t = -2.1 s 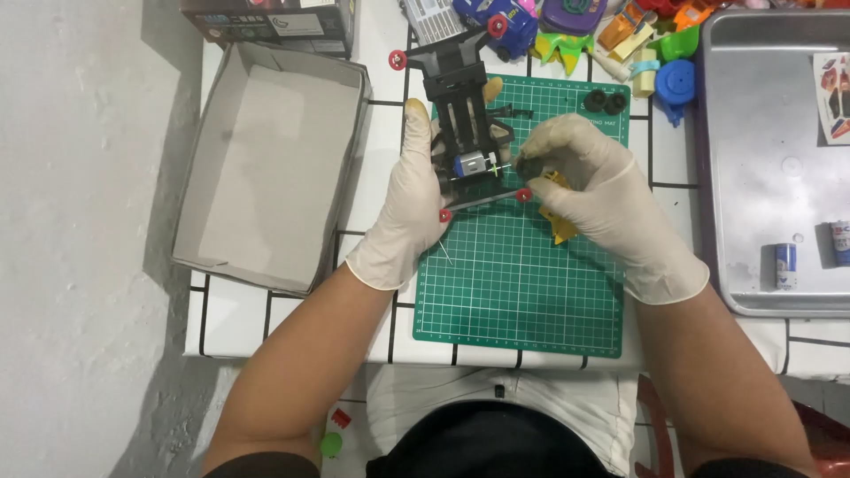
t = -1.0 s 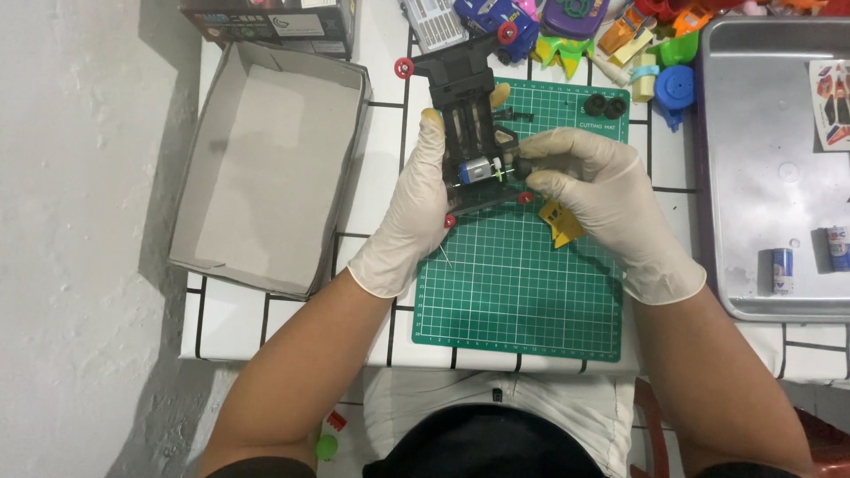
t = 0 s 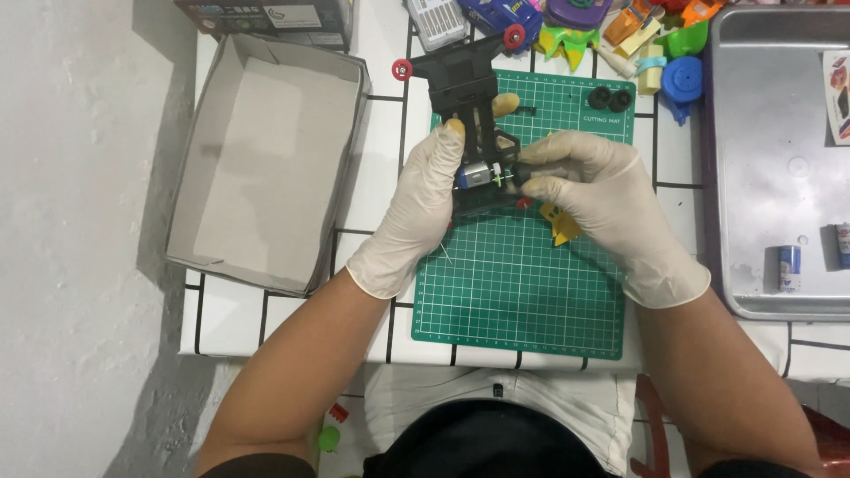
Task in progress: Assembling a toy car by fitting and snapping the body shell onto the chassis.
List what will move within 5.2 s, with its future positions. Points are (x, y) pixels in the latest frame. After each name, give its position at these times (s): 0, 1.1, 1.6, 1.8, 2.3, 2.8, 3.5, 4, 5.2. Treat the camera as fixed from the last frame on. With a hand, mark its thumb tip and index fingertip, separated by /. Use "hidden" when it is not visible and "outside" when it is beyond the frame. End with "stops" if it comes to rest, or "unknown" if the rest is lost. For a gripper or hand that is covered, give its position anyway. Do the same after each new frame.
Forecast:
black toy car chassis with red rollers: (473, 133) (475, 137) (479, 132) (476, 134) (477, 152) (483, 177) (504, 209) (519, 265) (532, 163)
small black wheel: (521, 174) (517, 176) (522, 171) (534, 165) (535, 193) (536, 219) (525, 256) (546, 304) (567, 215)
left hand: (454, 125)/(511, 102) (454, 129)/(510, 110) (460, 125)/(514, 106) (499, 136)/(515, 109) (512, 151)/(513, 126) (521, 187)/(511, 156) (524, 208)/(501, 189) (510, 272)/(486, 204) (411, 429)/(374, 363)
right hand: (522, 191)/(523, 157) (517, 189)/(514, 164) (520, 183)/(518, 158) (525, 178)/(528, 145) (533, 180)/(535, 145) (593, 186)/(594, 164) (642, 391)/(651, 383) (568, 450)/(542, 420) (477, 343)/(474, 338)

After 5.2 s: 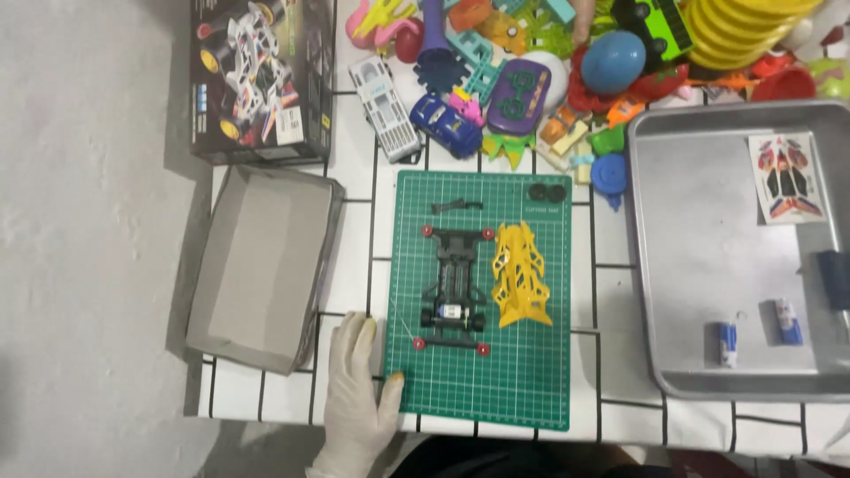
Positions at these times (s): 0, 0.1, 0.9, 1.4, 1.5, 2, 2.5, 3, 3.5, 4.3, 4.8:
small black wheel: (538, 193) (538, 193) (538, 193) (538, 193) (538, 193) (538, 193) (538, 193) (538, 193) (538, 193) (538, 193) (530, 114)
left hand: (396, 370)/(369, 320) (397, 375)/(370, 325) (391, 346)/(373, 305) (404, 284)/(382, 247) (408, 263)/(385, 231) (409, 231)/(384, 200) (404, 233)/(385, 201) (416, 244)/(408, 204) (412, 236)/(403, 202) (397, 208)/(391, 214) (418, 108)/(420, 111)
right hand: (471, 350)/(470, 350) (472, 344)/(470, 347) (499, 303)/(481, 319) (508, 304)/(482, 319) (510, 306)/(483, 321) (497, 341)/(483, 332) (526, 321)/(498, 301) (546, 258)/(536, 240) (552, 253)/(538, 239) (555, 220)/(538, 206) (533, 114)/(529, 95)

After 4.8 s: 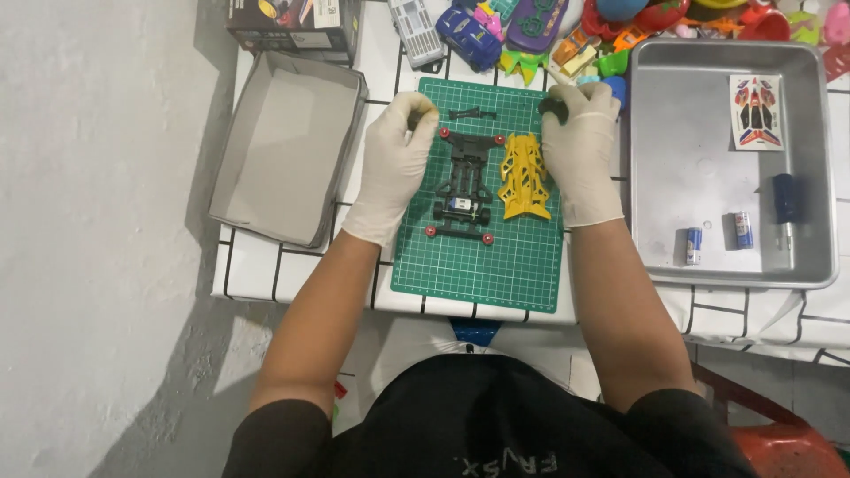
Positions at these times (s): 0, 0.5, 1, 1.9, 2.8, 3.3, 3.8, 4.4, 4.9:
black toy car chassis with red rollers: (466, 185) (466, 185) (466, 185) (466, 185) (466, 185) (456, 167) (462, 170) (462, 165) (459, 154)
small black wheel: (485, 215) (485, 215) (485, 215) (485, 215) (485, 215) (474, 196) (479, 202) (483, 197) (477, 186)
small black wheel: (549, 108) (514, 99) (491, 98) (486, 99) (486, 110) (521, 102) (529, 104) (538, 117) (529, 122)
thin metal axle rod: hidden (476, 79) (468, 73) (466, 87) (469, 99) (488, 104) (504, 107) (502, 119) (495, 120)
left hand: (432, 114)/(434, 117) (468, 105)/(471, 104) (471, 111)/(478, 111) (477, 120)/(480, 122) (482, 120)/(483, 126) (469, 164)/(469, 114) (462, 170)/(478, 119) (455, 157)/(471, 127) (449, 152)/(471, 112)
right hand: (554, 115)/(551, 92) (516, 123)/(509, 98) (499, 127)/(508, 103) (498, 128)/(500, 108) (494, 135)/(499, 112) (540, 129)/(535, 105) (543, 135)/(534, 107) (547, 143)/(533, 117) (537, 147)/(524, 121)

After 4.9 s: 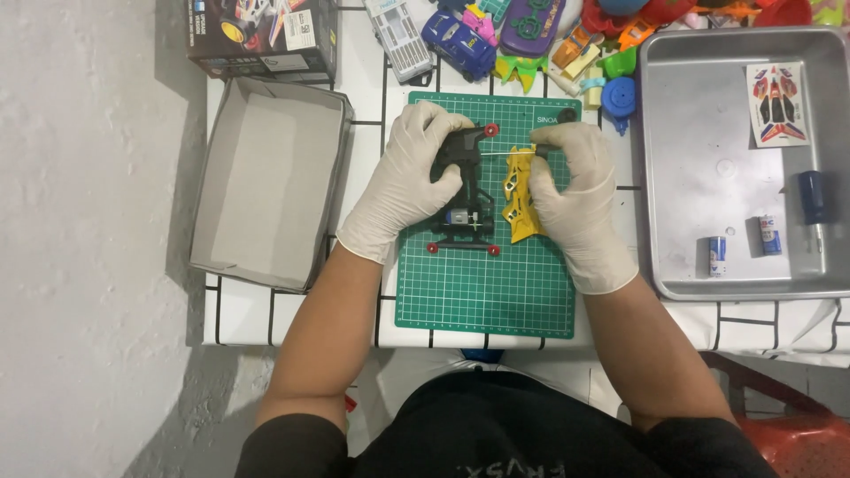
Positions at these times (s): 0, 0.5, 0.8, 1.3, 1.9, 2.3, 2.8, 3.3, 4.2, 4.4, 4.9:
black toy car chassis with red rollers: (464, 189) (463, 189) (464, 188) (469, 188) (470, 192) (469, 196) (481, 194) (680, 171) (542, 167) (528, 172) (525, 177)
small black wheel: (487, 224) (487, 225) (487, 224) (489, 223) (488, 227) (487, 229) (505, 225) (689, 224) (570, 202) (555, 204) (554, 208)
small black wheel: (543, 150) (541, 149) (536, 150) (517, 152) (504, 157) (504, 160) (507, 154) (742, 135) (576, 120) (561, 128) (558, 135)
small black wheel: (567, 117) (567, 117) (567, 117) (567, 117) (567, 117) (567, 117) (567, 117) (567, 117) (469, 135) (476, 144) (479, 147)
left hand: (448, 175)/(471, 130) (448, 175)/(473, 130) (451, 175)/(474, 129) (456, 171)/(474, 134) (460, 175)/(477, 139) (461, 173)/(479, 140) (470, 174)/(484, 130) (577, 120)/(581, 99) (483, 143)/(478, 116) (489, 152)/(475, 108) (489, 160)/(483, 127)
right hand: (546, 163)/(531, 138) (545, 159)/(530, 136) (540, 159)/(525, 137) (516, 162)/(511, 140) (505, 169)/(510, 147) (503, 171)/(509, 150) (493, 181)/(510, 152) (712, 154)/(746, 141) (550, 137)/(576, 119) (540, 146)/(567, 128) (537, 152)/(559, 135)

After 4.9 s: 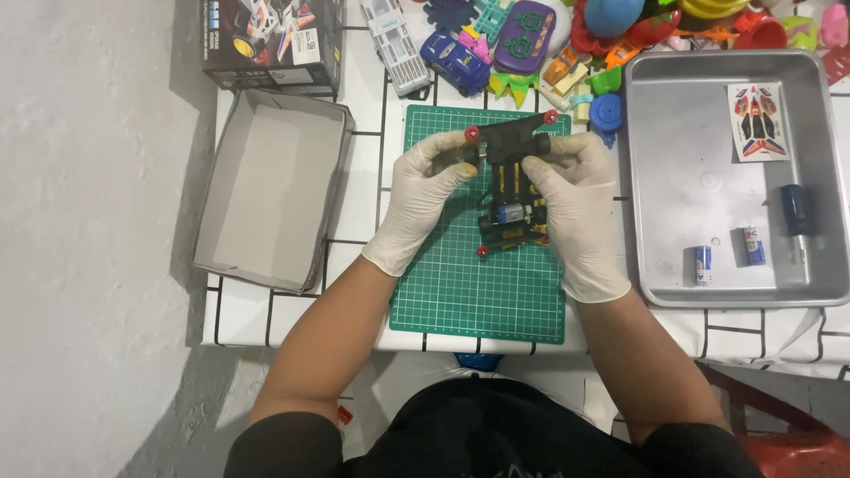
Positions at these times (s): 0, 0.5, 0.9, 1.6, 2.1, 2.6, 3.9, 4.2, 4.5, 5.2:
left hand: (476, 166)/(472, 136) (480, 170)/(473, 146) (483, 174)/(476, 148) (494, 174)/(479, 146) (495, 175)/(478, 150) (497, 176)/(481, 136) (495, 169)/(493, 147) (501, 174)/(497, 146) (509, 184)/(507, 162) (499, 175)/(497, 159)
right hand: (522, 160)/(543, 145) (520, 164)/(542, 150) (520, 167)/(539, 156) (514, 169)/(536, 158) (511, 170)/(531, 158) (516, 166)/(538, 154) (517, 164)/(539, 154) (517, 162)/(542, 152) (517, 161)/(551, 140) (503, 168)/(567, 123)

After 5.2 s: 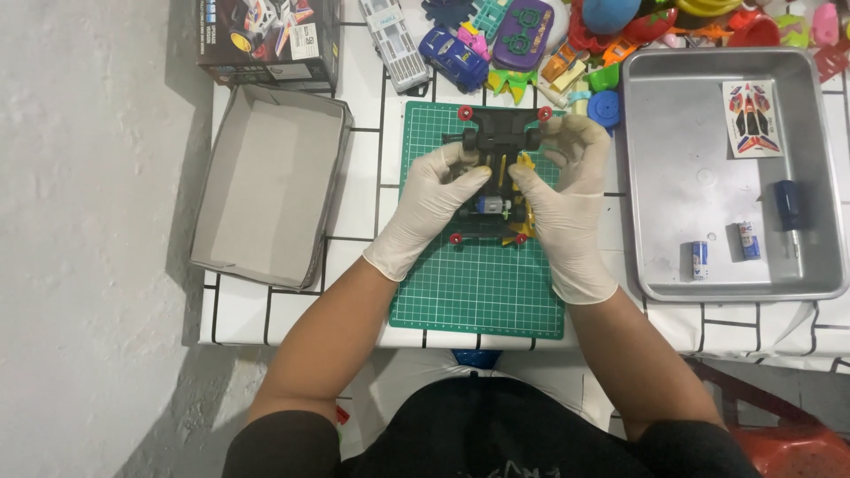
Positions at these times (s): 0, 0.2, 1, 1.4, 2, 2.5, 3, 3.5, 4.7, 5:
black toy car chassis with red rollers: (498, 175) (498, 175) (502, 179) (504, 182) (494, 188) (490, 192) (521, 166) (444, 211) (478, 205) (478, 206)
small black wheel: hidden hidden hidden hidden (508, 232) (508, 237) (520, 213) (468, 245) (505, 233) (505, 236)
small black wheel: (533, 138) (533, 138) (536, 144) (542, 151) (528, 162) (523, 168) (557, 145) hidden hidden hidden
small black wheel: (470, 139) (472, 139) (477, 145) (484, 148) (483, 147) (485, 153) (525, 111) (427, 179) (454, 173) (453, 174)
left hand: (501, 170)/(499, 154) (501, 169)/(499, 155) (508, 174)/(503, 161) (515, 182)/(510, 162) (508, 170)/(509, 162) (510, 176)/(508, 169) (413, 118)/(439, 112) (379, 111)/(395, 95) (433, 128)/(442, 123) (433, 128)/(442, 125)
right hand: (506, 163)/(569, 117) (503, 163)/(561, 115) (511, 158)/(555, 113) (522, 153)/(557, 114) (510, 172)/(516, 134) (512, 172)/(514, 141) (547, 142)/(551, 108) (458, 183)/(453, 162) (487, 175)/(479, 154) (486, 177)/(478, 155)

